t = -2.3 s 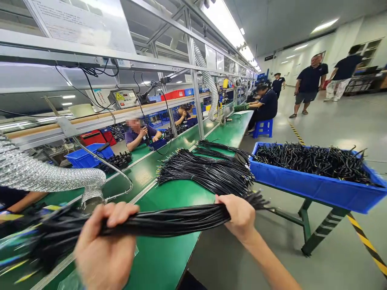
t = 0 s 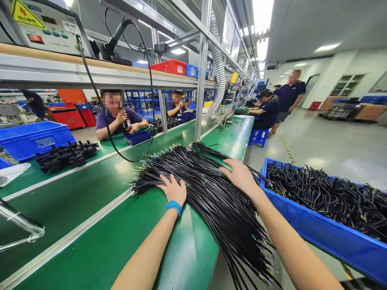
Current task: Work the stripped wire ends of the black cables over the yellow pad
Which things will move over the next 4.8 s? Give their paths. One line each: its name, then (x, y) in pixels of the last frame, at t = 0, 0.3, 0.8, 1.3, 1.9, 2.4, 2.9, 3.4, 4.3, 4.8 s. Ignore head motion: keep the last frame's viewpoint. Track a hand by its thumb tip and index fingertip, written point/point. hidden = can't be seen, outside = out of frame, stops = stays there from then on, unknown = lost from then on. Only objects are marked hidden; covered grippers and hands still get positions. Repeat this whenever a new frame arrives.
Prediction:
black cable bundle with green tie: (230, 161) (230, 162) (231, 163) (232, 165) (242, 162) outside outside hidden hidden hidden
left hand: (180, 180)/(171, 175) (180, 181)/(172, 176) (181, 182)/(172, 175) (181, 182)/(172, 175) (183, 183)/(171, 176) (175, 198)/(168, 187) unknown
right hand: (222, 169)/(223, 163) (223, 170)/(225, 168) (223, 165)/(229, 158) (223, 166)/(230, 165) (241, 166)/(243, 160) outside unknown

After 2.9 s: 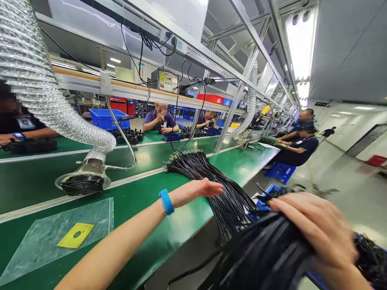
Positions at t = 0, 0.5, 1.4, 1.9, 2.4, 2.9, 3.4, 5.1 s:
black cable bundle with green tie: (275, 206) (221, 220) (221, 233) (219, 250) (210, 252) (194, 261) (192, 272) (204, 248)
left hand: (209, 181)/(222, 189) (246, 239)/(233, 230) (223, 231)/(216, 214) (229, 234)/(225, 230) (212, 221)/(210, 223) (203, 219)/(204, 219) (199, 226)/(205, 233) outside/(202, 230)

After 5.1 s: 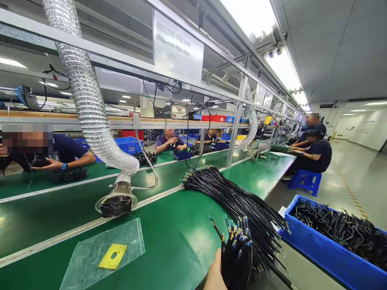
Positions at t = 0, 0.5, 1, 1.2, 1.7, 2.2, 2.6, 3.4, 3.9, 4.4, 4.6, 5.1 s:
black cable bundle with green tie: (237, 266) (254, 273) (284, 279) (299, 282) (220, 209) (190, 221) (183, 228) stops
black cable with stripped ends: hidden hidden hidden hidden hidden hidden hidden (126, 241) (128, 238) (124, 241) (122, 245) (120, 247)
left hand: outside/(232, 243) outside/(241, 250) (224, 253)/(243, 248) (216, 256)/outside outside (142, 274)/outside (114, 265)/(114, 278) (86, 255)/(89, 263) (88, 249)/(91, 235) (74, 252)/(77, 239) (74, 252)/(77, 240) (62, 247)/(62, 236)

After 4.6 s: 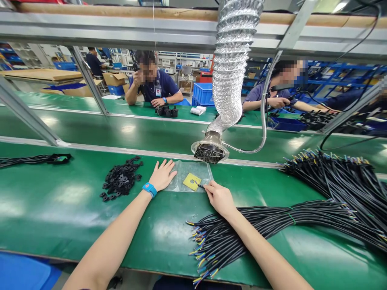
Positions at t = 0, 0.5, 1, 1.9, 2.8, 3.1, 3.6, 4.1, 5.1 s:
black cable with stripped ends: (207, 188) (206, 190) (217, 187) (219, 187) (219, 189) (220, 192) (221, 189) (221, 189) (220, 198)
small black plastic clip: hidden hidden hidden (205, 180) (203, 180) (203, 180) (205, 182) (206, 182) (211, 193)
left hand: (176, 171)/(176, 164) (171, 164)/(169, 156) (153, 160)/(156, 160) (204, 179)/(205, 174) (203, 178)/(203, 175) (203, 178)/(203, 174) (205, 181)/(205, 177) (205, 181)/(204, 177) (209, 193)/(209, 192)
right hand: (206, 187)/(202, 190) (205, 188)/(201, 188) (213, 184)/(209, 185) (216, 184)/(209, 187) (214, 186)/(209, 188) (212, 188)/(207, 190) (215, 186)/(210, 187) (215, 186)/(210, 187) (212, 191)/(211, 203)

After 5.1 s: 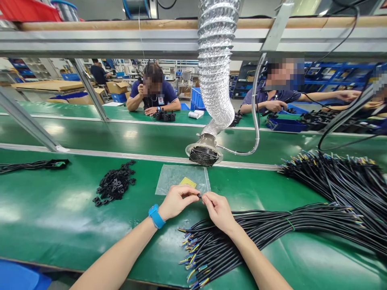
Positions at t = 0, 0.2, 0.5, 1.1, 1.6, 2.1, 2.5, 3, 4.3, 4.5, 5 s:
black cable with stripped ends: (208, 201) (206, 199) (205, 195) (207, 198) (208, 197) (208, 195) (208, 183) (243, 199) stops
small black plastic clip: (199, 196) (200, 196) (198, 187) (198, 194) (198, 191) (198, 188) (195, 173) stops
left hand: (200, 196)/(201, 195) (202, 198)/(204, 197) (199, 189)/(199, 188) (201, 198)/(198, 194) (199, 190)/(197, 182) (196, 189)/(198, 179) (146, 164)/(148, 166) (133, 171)/(136, 173) (189, 174)/(189, 171) stops
right hand: (203, 194)/(203, 206) (202, 194)/(204, 207) (201, 191)/(198, 191) (202, 194)/(197, 200) (201, 192)/(197, 193) (201, 191)/(197, 193) (206, 185)/(209, 181) (199, 204)/(198, 209) (204, 184)/(198, 184) stops

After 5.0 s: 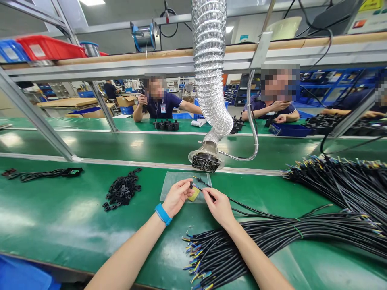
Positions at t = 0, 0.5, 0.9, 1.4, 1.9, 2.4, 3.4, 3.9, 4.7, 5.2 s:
black cable with stripped ends: (209, 194) (208, 194) (207, 196) (214, 202) (211, 198) (211, 189) (241, 201) stops
black cable with stripped ends: hidden hidden hidden hidden hidden hidden (204, 239) (199, 197) (207, 197) (207, 196)
small black plastic clip: (191, 185) (191, 185) (196, 191) (200, 196) (201, 194) (200, 181) (206, 178) stops
left hand: (192, 182)/(192, 180) (192, 182)/(194, 181) (198, 191)/(200, 188) (199, 196)/(202, 186) (199, 194)/(197, 177) (187, 183)/(189, 171) (161, 180)/(159, 181) unknown
right hand: (205, 191)/(200, 192) (205, 191)/(200, 191) (204, 192)/(201, 193) (201, 194)/(199, 202) (204, 193)/(200, 198) (209, 188)/(206, 182) (199, 250)/(201, 240) (198, 200)/(197, 200) (202, 193)/(199, 196) (200, 193)/(199, 197)

